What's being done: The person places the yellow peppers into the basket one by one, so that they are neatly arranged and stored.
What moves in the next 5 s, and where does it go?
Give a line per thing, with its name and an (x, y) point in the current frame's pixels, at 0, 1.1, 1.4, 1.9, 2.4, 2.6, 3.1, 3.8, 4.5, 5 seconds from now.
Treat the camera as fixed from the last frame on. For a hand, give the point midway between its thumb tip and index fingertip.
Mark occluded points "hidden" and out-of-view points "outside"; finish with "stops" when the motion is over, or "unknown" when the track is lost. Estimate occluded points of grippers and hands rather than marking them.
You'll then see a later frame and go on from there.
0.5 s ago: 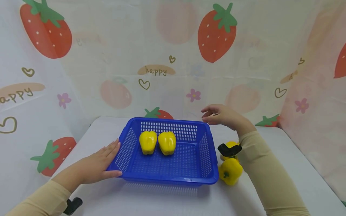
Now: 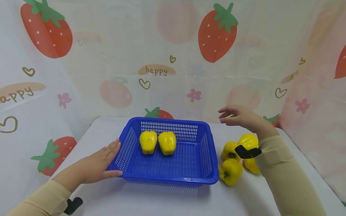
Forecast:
right hand: (214, 117) (244, 133) (250, 139) (256, 146) (258, 148) (257, 152) (254, 154) (252, 156) stops

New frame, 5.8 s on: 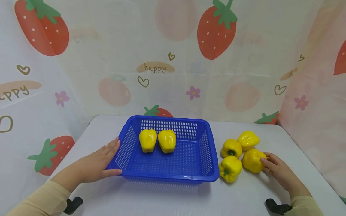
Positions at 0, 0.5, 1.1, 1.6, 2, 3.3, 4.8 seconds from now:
yellow bell pepper: (254, 161) (252, 161) (251, 162) (253, 162) (257, 170) (257, 172) (255, 152)
right hand: (251, 153) (249, 154) (246, 154) (247, 155) (247, 157) (249, 164) (249, 147)

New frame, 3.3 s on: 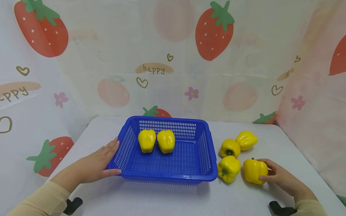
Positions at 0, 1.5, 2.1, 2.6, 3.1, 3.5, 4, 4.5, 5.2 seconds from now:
yellow bell pepper: (255, 171) (253, 151) (237, 140) (221, 130) (202, 128) (190, 130) (184, 135) (184, 136) (181, 141)
right hand: (248, 164) (247, 147) (232, 136) (217, 128) (199, 126) (188, 127) (181, 132) (180, 133) (177, 137)

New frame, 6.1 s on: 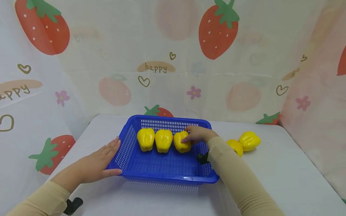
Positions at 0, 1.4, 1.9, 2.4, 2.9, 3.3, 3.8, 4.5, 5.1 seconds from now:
right hand: (179, 136) (184, 124) (191, 118) (199, 117) (212, 119) (220, 127) (225, 140) (226, 151) (227, 155)

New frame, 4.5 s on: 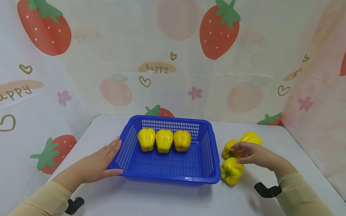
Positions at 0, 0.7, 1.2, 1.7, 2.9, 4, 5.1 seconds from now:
yellow bell pepper: (232, 171) (232, 171) (234, 173) (235, 177) (235, 179) (239, 149) (203, 134)
right hand: (227, 152) (228, 155) (229, 158) (226, 161) (224, 164) (229, 139) (198, 126)

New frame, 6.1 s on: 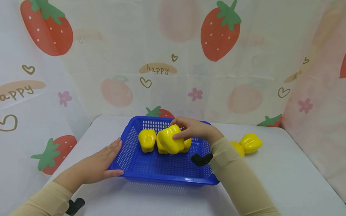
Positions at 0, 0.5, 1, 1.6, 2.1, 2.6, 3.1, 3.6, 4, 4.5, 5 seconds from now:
yellow bell pepper: (171, 139) (160, 142) (154, 147) (152, 157) (150, 161) (150, 163) (149, 163) (148, 164) (146, 164) stops
right hand: (169, 131) (159, 134) (152, 139) (150, 148) (149, 152) stops

